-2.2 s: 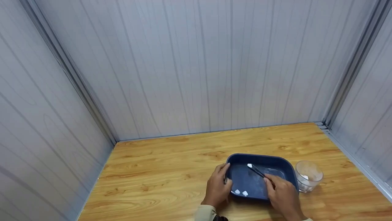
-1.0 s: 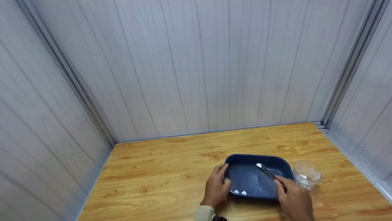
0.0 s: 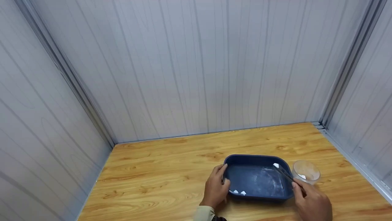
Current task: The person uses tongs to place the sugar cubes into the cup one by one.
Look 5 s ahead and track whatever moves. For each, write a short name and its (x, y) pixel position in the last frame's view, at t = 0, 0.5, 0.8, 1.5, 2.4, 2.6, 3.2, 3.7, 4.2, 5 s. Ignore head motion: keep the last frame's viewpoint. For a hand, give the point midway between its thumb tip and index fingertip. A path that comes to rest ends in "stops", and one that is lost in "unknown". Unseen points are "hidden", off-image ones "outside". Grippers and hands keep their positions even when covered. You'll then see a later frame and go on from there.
metal tongs: (287, 176) (300, 175) (307, 176) (315, 179) (312, 179) (305, 178) (279, 183) (269, 187) (264, 190) (260, 194)
white sugar cube: (276, 165) (289, 164) (296, 165) (305, 170) hidden hidden hidden hidden hidden hidden
right hand: (292, 181) (305, 181) (313, 182) (322, 186) (318, 184) (312, 184) (286, 188) (274, 190) (268, 191) (265, 193)

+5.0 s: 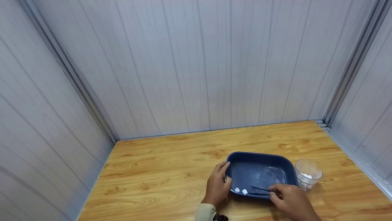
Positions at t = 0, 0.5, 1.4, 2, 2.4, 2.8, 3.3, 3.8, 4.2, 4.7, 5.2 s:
metal tongs: (263, 192) (259, 192) (255, 191) (255, 188) (255, 187) (257, 184) (262, 183) (267, 182) (270, 182) (274, 181) (280, 181)
white sugar cube: (245, 192) (245, 192) (242, 186) (242, 184) (242, 182) (244, 178) (249, 176) (255, 175) (257, 175) (261, 173) (268, 172)
right hand: (268, 191) (262, 192) (259, 192) (258, 189) (260, 189) (263, 187) (268, 186) (273, 186) (277, 186) (281, 186) (287, 185)

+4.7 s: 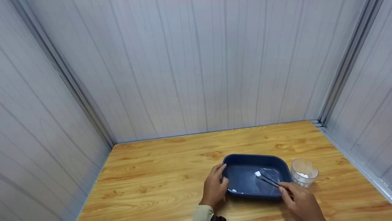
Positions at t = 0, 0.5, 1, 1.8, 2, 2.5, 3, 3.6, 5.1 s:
metal tongs: (271, 181) (277, 181) (285, 176) (302, 175) (305, 176) (312, 177) (313, 178) (311, 177) (301, 178)
white sugar cube: (258, 174) (264, 172) (272, 168) (288, 164) (293, 164) (301, 169) hidden hidden hidden
right hand: (277, 186) (283, 185) (292, 182) (308, 180) (312, 180) (320, 183) (322, 183) (319, 183) (309, 183)

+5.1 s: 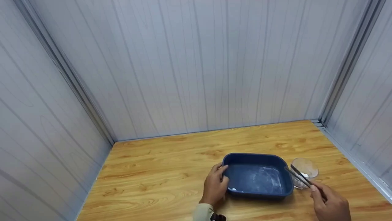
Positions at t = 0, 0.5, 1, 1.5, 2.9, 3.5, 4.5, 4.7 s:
metal tongs: (301, 177) (287, 180) (274, 184) (268, 186) (249, 191) (245, 190) (246, 188) (246, 187)
right hand: (309, 182) (296, 186) (283, 189) (276, 189) (254, 190) (247, 190) (250, 189) (251, 188)

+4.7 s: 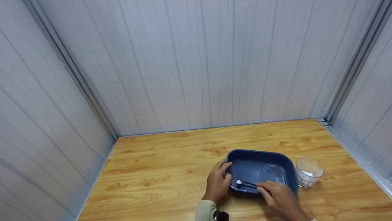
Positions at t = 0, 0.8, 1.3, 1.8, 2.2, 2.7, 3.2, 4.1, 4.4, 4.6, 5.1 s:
metal tongs: (250, 185) (259, 180) (266, 178) (272, 178) (279, 177) (286, 174) (295, 173) (310, 170) (314, 172) (315, 172) (319, 174)
white sugar cube: (239, 182) (247, 176) (254, 173) (260, 172) (267, 170) (273, 167) (281, 164) (296, 162) (301, 163) (301, 163) (306, 164)
right hand: (255, 186) (265, 182) (271, 181) (279, 181) (286, 180) (294, 178) (303, 176) (318, 176) (323, 177) (324, 178) (327, 178)

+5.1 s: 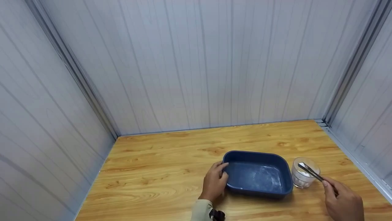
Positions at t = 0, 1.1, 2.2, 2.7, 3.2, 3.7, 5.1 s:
metal tongs: (314, 174) (313, 172) (299, 177) (291, 181) (279, 186) (267, 197) (259, 214)
right hand: (322, 178) (322, 178) (309, 183) (302, 187) (292, 193) (281, 199) (270, 217)

